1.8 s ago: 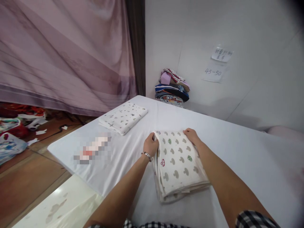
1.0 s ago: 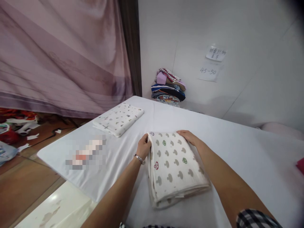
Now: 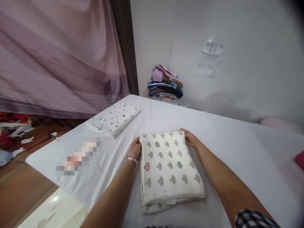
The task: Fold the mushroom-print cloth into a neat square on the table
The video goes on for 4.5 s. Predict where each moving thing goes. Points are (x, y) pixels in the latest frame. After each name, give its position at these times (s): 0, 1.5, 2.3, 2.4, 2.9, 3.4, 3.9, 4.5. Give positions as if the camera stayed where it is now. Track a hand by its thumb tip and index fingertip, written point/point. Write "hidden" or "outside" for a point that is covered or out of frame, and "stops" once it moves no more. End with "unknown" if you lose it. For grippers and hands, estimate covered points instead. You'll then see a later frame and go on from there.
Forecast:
left hand: (145, 142)/(145, 138) (145, 140)/(146, 139) (144, 139)/(145, 138) (144, 139)/(146, 139) (144, 137)/(144, 141) (148, 140)/(144, 134) (141, 138)/(142, 136) (149, 162)/(141, 152)
right hand: (181, 138)/(181, 134) (162, 168)/(161, 153) (153, 202)/(145, 184) (152, 203)/(145, 186) (155, 200)/(147, 187) (156, 200)/(146, 188) (153, 198)/(145, 186) (192, 170)/(193, 158)

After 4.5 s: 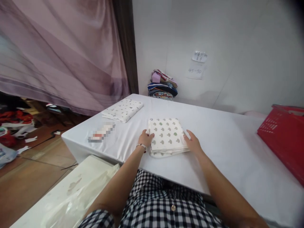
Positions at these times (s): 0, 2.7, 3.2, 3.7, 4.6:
white mushroom-print cloth: (167, 135) (170, 135) (170, 135) (170, 134) (179, 136)
left hand: (154, 135)/(147, 130) (157, 130)/(155, 129) (157, 130)/(155, 129) (157, 131)/(156, 129) (167, 136)/(162, 131)
right hand: (184, 136)/(185, 130) (191, 154)/(188, 146) (190, 155)/(185, 148) (190, 156)/(184, 148) (195, 147)/(197, 141)

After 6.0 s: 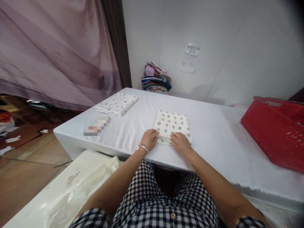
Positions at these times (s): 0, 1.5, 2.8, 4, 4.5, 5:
left hand: (156, 137)/(159, 133) (154, 140)/(153, 138) (158, 132)/(154, 134) unknown
right hand: (173, 140)/(170, 138) (170, 135)/(168, 132) (161, 138)/(159, 138) (186, 140)/(188, 135) (186, 139)/(190, 133) (189, 137)/(187, 131)

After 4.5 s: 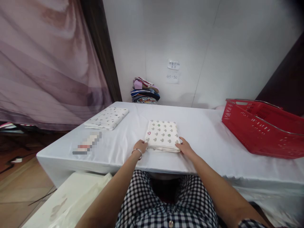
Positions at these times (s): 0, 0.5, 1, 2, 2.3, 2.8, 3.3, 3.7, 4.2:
left hand: (147, 144)/(145, 143) (153, 146)/(152, 148) (153, 143)/(152, 147) (152, 123)/(151, 126) (152, 124)/(149, 126) (155, 138)/(149, 137) (144, 133)/(142, 131) (168, 140)/(165, 134) (168, 143)/(166, 136)
right hand: (177, 143)/(180, 137) (179, 141)/(177, 136) (161, 153)/(157, 145) (161, 153)/(155, 148) (161, 153)/(156, 147) (178, 137)/(177, 134) (175, 142)/(174, 137) (177, 132)/(178, 128) (175, 126)/(173, 122)

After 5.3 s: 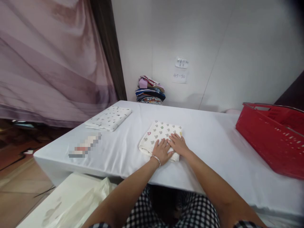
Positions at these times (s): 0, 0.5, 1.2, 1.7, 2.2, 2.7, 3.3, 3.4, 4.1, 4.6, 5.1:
left hand: (173, 152)/(172, 143) (157, 163)/(161, 152) (145, 153)/(152, 146) (147, 147)/(150, 146) (149, 148)/(151, 146) (150, 147)/(150, 148) (149, 147)/(151, 147) (149, 147)/(151, 148) (152, 149)/(153, 148) stops
right hand: (169, 141)/(168, 137) (174, 162)/(170, 153) (179, 162)/(170, 153) (164, 153)/(164, 155) (165, 150)/(164, 153) (164, 153)/(164, 154) (165, 152)/(164, 154) (164, 153)/(164, 154) (164, 153)/(163, 154) (165, 152)/(164, 154) (164, 154)/(164, 154)

